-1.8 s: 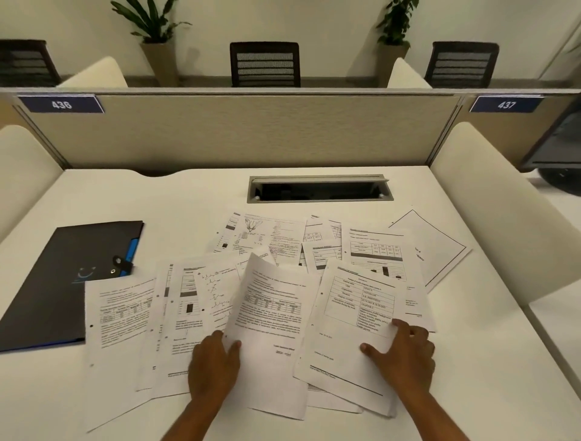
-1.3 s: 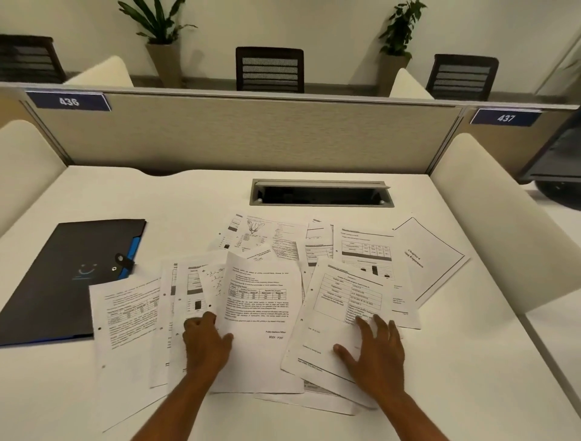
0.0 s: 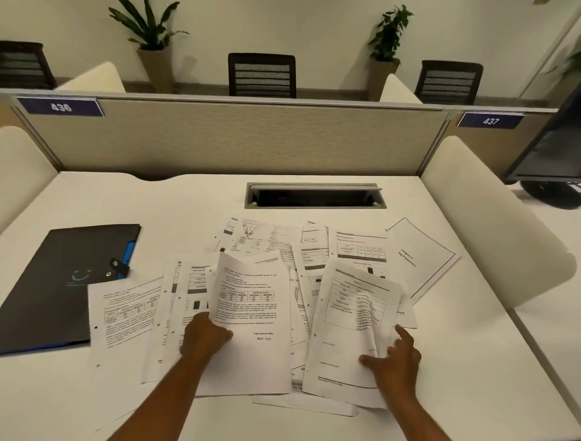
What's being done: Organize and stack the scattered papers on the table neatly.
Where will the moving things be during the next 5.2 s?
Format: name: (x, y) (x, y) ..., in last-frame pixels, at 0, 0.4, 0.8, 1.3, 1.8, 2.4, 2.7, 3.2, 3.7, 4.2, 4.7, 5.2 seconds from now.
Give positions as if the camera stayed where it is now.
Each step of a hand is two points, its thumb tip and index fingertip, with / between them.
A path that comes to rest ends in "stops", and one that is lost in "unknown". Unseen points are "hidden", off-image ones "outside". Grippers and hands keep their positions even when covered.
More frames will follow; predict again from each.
stack of printed papers: (248, 326) (255, 328) (246, 325) (212, 307) (274, 346) (307, 342) (306, 340) (298, 330) (272, 335) (273, 316) (258, 317) (207, 319)
printed form with table: (352, 335) (342, 333) (324, 337) (331, 331) (330, 341) hidden hidden hidden hidden hidden hidden hidden
sheet with bar chart: (189, 309) (189, 309) (189, 309) (189, 309) (189, 309) (200, 324) (166, 326) (149, 301) (240, 329) (254, 319) (216, 326) (183, 322)
text sheet with small table: (124, 346) (124, 346) (124, 346) (124, 346) (124, 346) (124, 346) (124, 346) (124, 346) (124, 346) (145, 335) (131, 329) (159, 319)
left hand: (236, 334)/(220, 321) (252, 331)/(206, 311) (239, 326)/(211, 310) (188, 312)/(183, 300) (249, 332)/(240, 319) (200, 339)/(150, 329) (180, 337)/(156, 320) (166, 306)/(159, 288) (241, 348)/(227, 323) (150, 350)/(105, 357) (111, 346)/(100, 329) (144, 326)/(139, 310)
right hand: (360, 360)/(394, 328) (355, 343)/(371, 307) (321, 335)/(347, 313) (339, 332)/(371, 317) (327, 313)/(325, 311) (324, 342)/(329, 323) (323, 343)/(329, 325) (314, 336)/(318, 317) (286, 328)/(303, 313) (298, 321)/(306, 302) (283, 323)/(295, 303) (249, 330)/(263, 310)

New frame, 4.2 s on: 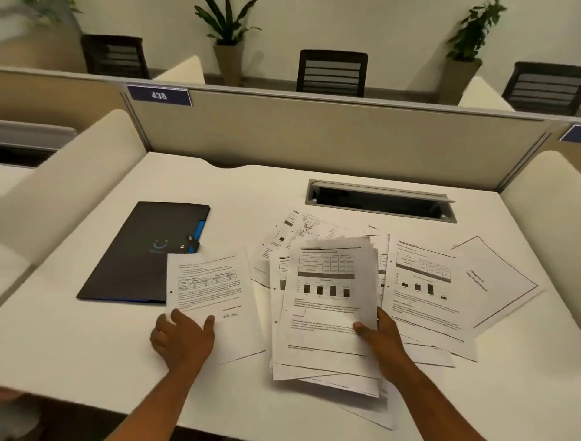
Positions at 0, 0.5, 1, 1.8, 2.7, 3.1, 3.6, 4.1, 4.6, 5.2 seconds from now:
stack of printed papers: (327, 314) (311, 312) (268, 304) (250, 251) (229, 269) (237, 262) (238, 261) (263, 261) (231, 253) (223, 270)
sheet with bar chart: (329, 314) (293, 312) (271, 303) hidden hidden hidden hidden hidden hidden hidden
text sheet with small table: (213, 307) (207, 299) (236, 296) (231, 255) hidden hidden hidden hidden hidden hidden
left hand: (213, 322)/(177, 319) (184, 312)/(176, 294) (214, 300)/(210, 284) (212, 262)/(201, 241) (206, 252)/(197, 237) (204, 253)/(202, 240) (202, 249)/(200, 241) (199, 259)/(175, 242) (178, 257)/(181, 251) (176, 279)/(179, 264)
right hand: (353, 323)/(362, 306) (337, 322)/(351, 305) (305, 322)/(319, 306) (272, 283)/(294, 262) (255, 266)/(277, 254) (257, 263)/(270, 254) (253, 267)/(272, 254) (273, 263)/(287, 254) (305, 266)/(313, 250) (257, 289)/(265, 275)

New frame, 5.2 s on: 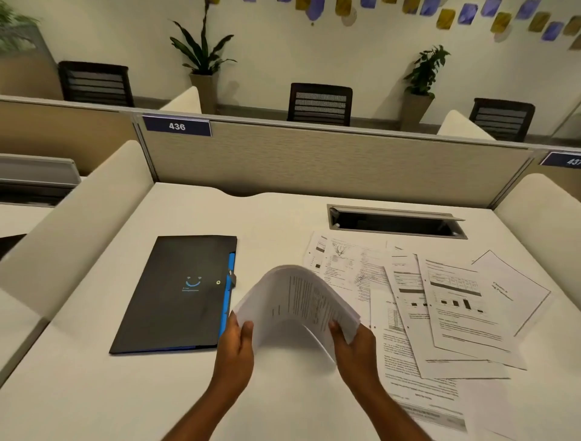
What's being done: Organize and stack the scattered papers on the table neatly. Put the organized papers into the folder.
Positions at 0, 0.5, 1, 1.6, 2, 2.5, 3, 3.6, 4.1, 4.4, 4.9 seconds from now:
stack of printed papers: (294, 305) (293, 308) (290, 308) (311, 299) (303, 315) (270, 338) (260, 342) (258, 347) (283, 371) (281, 364) (290, 345)
worksheet with diagram and handwriting: (350, 275) (350, 275) (350, 275) (350, 275) (350, 275) (350, 275) (353, 276) (362, 288) (314, 332) (303, 354) (304, 355)
left hand: (250, 320)/(244, 303) (255, 333)/(248, 318) (243, 315)/(244, 307) (263, 306)/(225, 281) (267, 325)/(268, 306) (229, 344)/(230, 330) (220, 346)/(222, 332) (218, 351)/(218, 337) (247, 344)/(246, 340) (248, 331)/(254, 339) (265, 350)/(252, 329)
right hand: (332, 322)/(336, 306) (324, 330)/(330, 314) (339, 311)/(374, 300) (343, 308)/(343, 299) (331, 324)/(331, 313) (316, 320)/(323, 309) (304, 309)/(332, 288) (337, 318)/(335, 293) (307, 371)/(291, 344) (292, 397)/(269, 377) (322, 338)/(344, 319)

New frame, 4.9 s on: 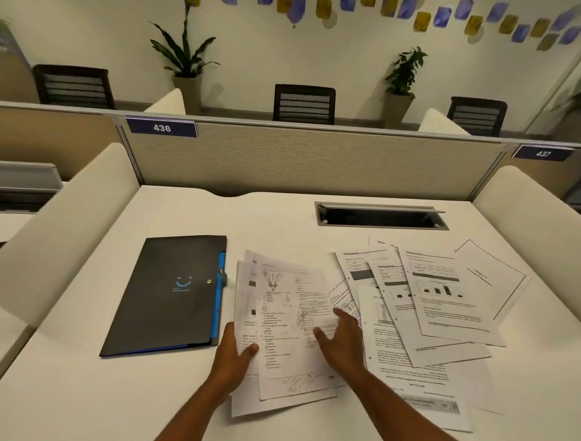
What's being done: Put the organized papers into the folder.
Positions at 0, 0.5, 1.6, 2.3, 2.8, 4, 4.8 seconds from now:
stack of printed papers: (283, 338) (295, 319) (289, 298) (291, 285) (308, 279) (286, 298) (291, 296)
worksheet with diagram and handwriting: (295, 332) (304, 319) (307, 287) hidden hidden hidden hidden
left hand: (259, 344)/(245, 324) (267, 323)/(255, 306) (261, 293)/(256, 280) (254, 299)/(250, 288) (256, 312)/(241, 307) (243, 314)/(230, 301) (250, 307)/(242, 298)
right hand: (314, 330)/(335, 310) (319, 305)/(318, 300) (310, 291)/(320, 279) (314, 291)/(320, 280) (316, 304)/(325, 292) (324, 310)/(331, 295) (336, 314)/(360, 317)

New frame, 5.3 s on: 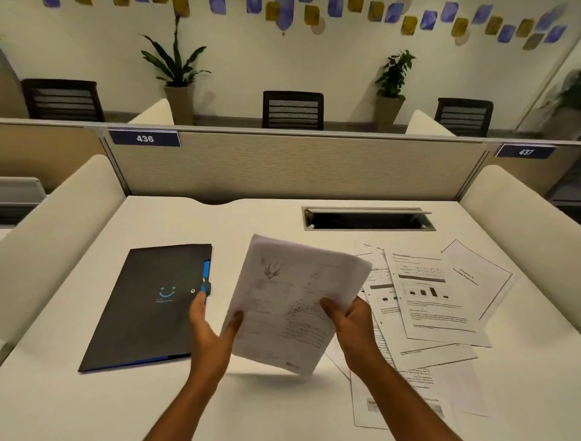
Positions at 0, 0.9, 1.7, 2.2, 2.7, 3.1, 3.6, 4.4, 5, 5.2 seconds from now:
stack of printed papers: (292, 303) (259, 344) (263, 353) (260, 354) (263, 353) (261, 352) (268, 353) (265, 353) (264, 357) (264, 360)
letter with gray header band: (390, 364) (390, 364) (369, 357) (346, 322) (345, 321) (343, 300) (296, 333) (267, 352) (263, 357) (264, 360)
sheet with two bar charts: (329, 269) (329, 269) (329, 269) (329, 269) (329, 269) (329, 269) (329, 269) (319, 307) (338, 314) (334, 317)
left hand: (242, 312)/(204, 290) (222, 347)/(222, 335) (226, 356)/(224, 346) (224, 356)/(222, 348) (225, 355)/(223, 346) (225, 355)/(222, 346) (245, 352)/(245, 347) (231, 355)/(223, 337) (227, 360)/(216, 343) (232, 358)/(223, 348)
right hand: (323, 300)/(323, 294) (336, 337)/(356, 321) (335, 377)/(343, 341) (326, 341)/(325, 324) (330, 343)/(344, 310) (355, 324)/(355, 305) (297, 334)/(300, 306) (319, 346)/(331, 321) (328, 344)/(339, 324) (332, 348)/(334, 349)

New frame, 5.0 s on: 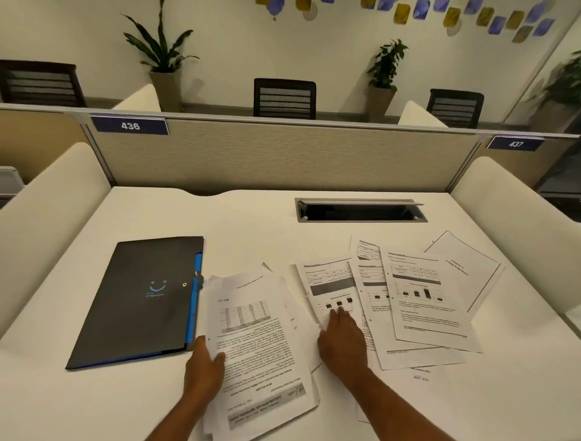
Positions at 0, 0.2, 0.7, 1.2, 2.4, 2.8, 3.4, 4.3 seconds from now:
stack of printed papers: (259, 350) (260, 353) (274, 350) (279, 329) (302, 280) (294, 292) (293, 300) (295, 303)
sheet with two bar charts: (336, 307) (334, 309) (276, 345) (281, 335) (309, 284) (298, 295) (294, 303) (300, 305)
left hand: (221, 354)/(210, 338) (227, 352)/(217, 342) (235, 329)/(226, 333) (243, 334)/(233, 319) (268, 292)/(257, 270) (259, 289)/(250, 272) (256, 286)/(249, 275) (268, 298)/(257, 283)
right hand: (323, 335)/(334, 316) (327, 340)/(329, 340) (244, 365)/(255, 361) (305, 302)/(328, 288) (328, 278)/(345, 259) (319, 280)/(342, 261) (319, 288)/(337, 273) (308, 298)/(321, 280)

